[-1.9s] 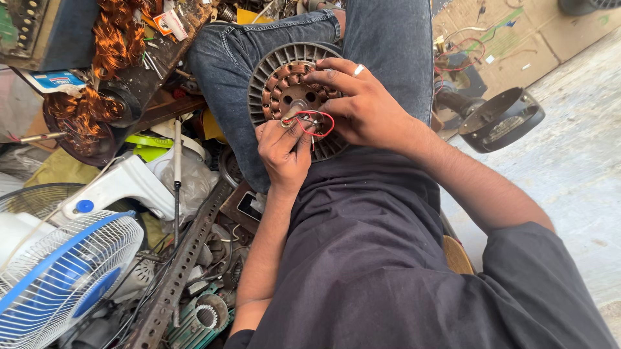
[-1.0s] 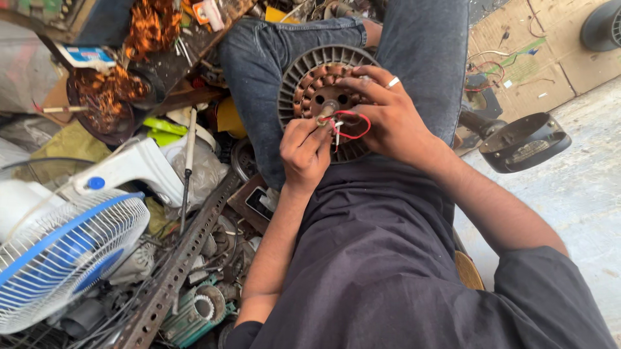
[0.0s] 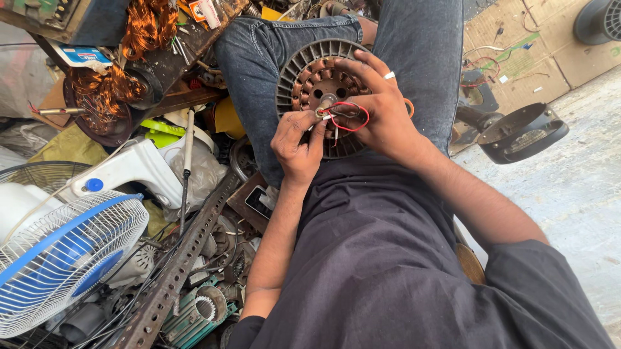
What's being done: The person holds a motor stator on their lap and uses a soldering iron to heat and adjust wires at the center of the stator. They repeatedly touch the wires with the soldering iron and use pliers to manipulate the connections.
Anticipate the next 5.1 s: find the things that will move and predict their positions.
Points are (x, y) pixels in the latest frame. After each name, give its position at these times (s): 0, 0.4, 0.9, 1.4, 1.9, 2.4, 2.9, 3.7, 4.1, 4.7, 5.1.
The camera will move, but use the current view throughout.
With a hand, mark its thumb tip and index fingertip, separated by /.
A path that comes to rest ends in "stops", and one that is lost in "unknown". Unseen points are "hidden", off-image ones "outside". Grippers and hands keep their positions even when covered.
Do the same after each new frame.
copper-wound motor stator with lead wires: (329, 94) (326, 88) (327, 92) (326, 87) (326, 86) (324, 82) (321, 86) (324, 90) (322, 90) (320, 84) (315, 84)
left hand: (325, 119)/(318, 113) (318, 114)/(315, 109) (321, 118)/(316, 113) (324, 115)/(318, 111) (327, 120)/(317, 115) (319, 126)/(312, 121) (313, 128)/(303, 122) (327, 139)/(305, 120) (314, 129)/(312, 126) (325, 127)/(318, 126) (319, 126)/(315, 121)
right hand: (338, 119)/(331, 108) (336, 114)/(327, 102) (341, 116)/(337, 104) (340, 119)/(335, 106) (351, 111)/(348, 95) (349, 123)/(345, 105) (353, 104)/(352, 94) (351, 123)/(343, 112) (359, 116)/(350, 102) (352, 111)/(346, 101) (346, 116)/(334, 110)

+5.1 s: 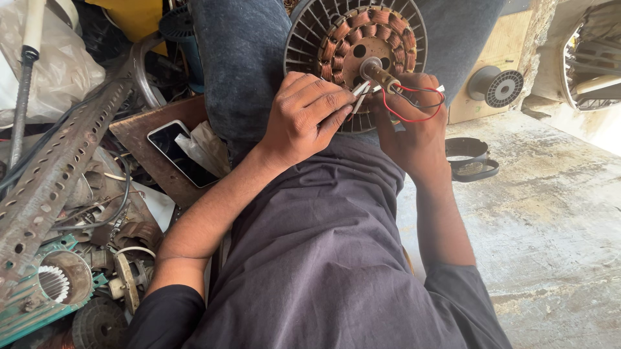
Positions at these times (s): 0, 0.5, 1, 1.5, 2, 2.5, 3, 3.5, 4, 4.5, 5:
copper-wound motor stator with lead wires: (370, 55) (371, 57) (371, 61) (381, 65) (379, 59) (384, 61) (391, 61) (399, 61) (404, 70) (398, 71) (375, 64)
left hand: (351, 106)/(351, 99) (348, 109)/(348, 98) (344, 123)/(339, 95) (351, 114)/(347, 83) (377, 122)/(393, 104) (380, 109)/(383, 98) (385, 116)/(390, 106) (422, 102)/(409, 105) (431, 103)/(432, 95) (443, 109)/(442, 96) (341, 112)/(348, 96)
right hand: (375, 108)/(375, 96) (389, 105)/(392, 87) (385, 114)/(393, 98) (366, 120)/(369, 109) (385, 114)/(392, 109) (403, 110)/(411, 98) (381, 108)/(395, 88) (403, 108)/(412, 90) (396, 104)/(412, 85) (395, 90)/(411, 89) (366, 138)/(386, 114)

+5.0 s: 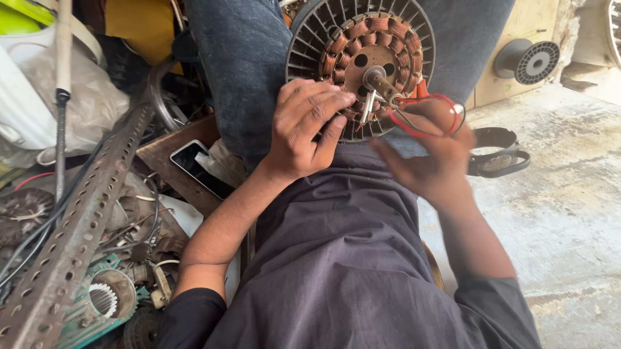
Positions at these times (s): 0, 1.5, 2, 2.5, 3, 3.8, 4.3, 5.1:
copper-wound motor stator with lead wires: (373, 64) (367, 58) (363, 56) (357, 59) (357, 63) stops
left hand: (343, 117)/(348, 100) (371, 105)/(374, 96) (368, 102)/(368, 99) (366, 105)/(365, 103) (362, 107)/(361, 108) (362, 115)/(361, 111) stops
right hand: (372, 140)/(390, 114) (375, 121)/(384, 106) (387, 110)/(386, 103) (379, 99)/(381, 86) (376, 120)/(380, 94) (373, 124)/(380, 112) (379, 123)/(379, 108) (385, 117)/(374, 118)

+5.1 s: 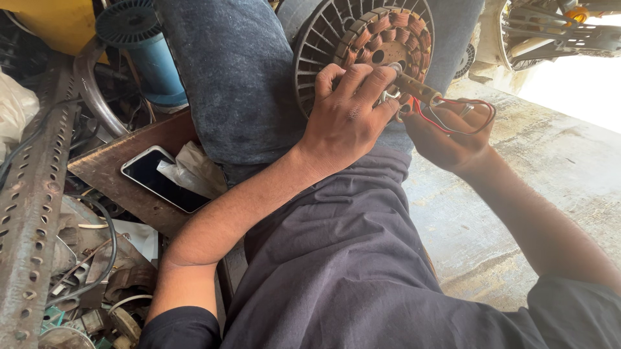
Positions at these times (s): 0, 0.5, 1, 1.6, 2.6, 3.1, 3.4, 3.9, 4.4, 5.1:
copper-wound motor stator with lead wires: (386, 58) (389, 56) (390, 61) (391, 60) (387, 61) (387, 62) (387, 64) (383, 64) (379, 70) (374, 69)
left hand: (390, 108)/(390, 107) (393, 104)/(391, 103) (391, 110)/(392, 109) (394, 112)/(393, 109) (393, 110)/(394, 107) (394, 111)/(396, 107) (393, 114)/(394, 108) (391, 114)/(393, 110) (386, 118)/(394, 110) (378, 115)/(387, 109)
right hand: (413, 113)/(407, 115) (407, 103)/(415, 98) (409, 107)/(403, 102) (404, 116)/(406, 93) (409, 133)/(413, 101) (405, 127)/(411, 100) (400, 128)/(403, 117) (408, 109)/(400, 123) (399, 128)/(398, 114) (391, 129)/(393, 114)

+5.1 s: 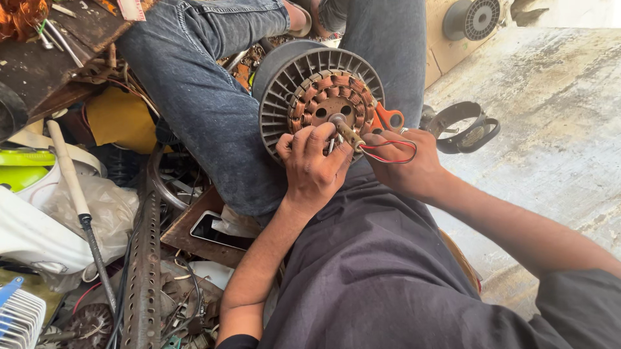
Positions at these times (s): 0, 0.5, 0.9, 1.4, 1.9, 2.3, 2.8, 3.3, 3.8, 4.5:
copper-wound motor stator with lead wires: (333, 110) (334, 111) (334, 111) (335, 109) (334, 108) (331, 106) (331, 107) (332, 107) (339, 108) (349, 109)
left hand: (350, 147)/(354, 140) (350, 148)/(350, 144) (353, 148)/(356, 139) (353, 146)/(354, 141) (352, 146)/(351, 143) (354, 146)/(352, 140) (352, 147)/(350, 143) (354, 146)/(351, 141) (358, 146)/(356, 140) (366, 148)/(358, 140)
right hand: (368, 152)/(365, 140) (370, 152)/(370, 147) (366, 153)/(369, 141) (367, 156)/(372, 138) (368, 159)/(378, 139) (363, 140)/(361, 154) (364, 151)/(364, 145) (370, 142)/(364, 147) (368, 149)/(366, 144) (373, 148)/(374, 137)

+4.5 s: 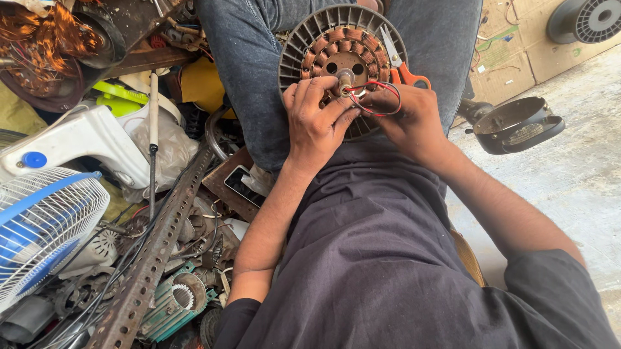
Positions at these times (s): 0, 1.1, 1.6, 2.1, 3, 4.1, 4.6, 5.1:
copper-wound motor stator with lead wires: (344, 68) (349, 75) (354, 77) (350, 78) (348, 75) stops
left hand: (360, 112)/(351, 102) (352, 111)/(359, 100) (358, 115)/(364, 107) (362, 118)/(367, 108) (347, 116)/(344, 105) (350, 111)/(358, 102) (355, 108)/(359, 106) (345, 108)/(349, 93)
right hand: (369, 114)/(368, 100) (382, 117)/(378, 107) (376, 120)/(373, 108) (379, 122)/(375, 109) (355, 112)/(361, 104) (378, 113)/(370, 101) (376, 110)/(369, 98) (359, 120)/(360, 102)

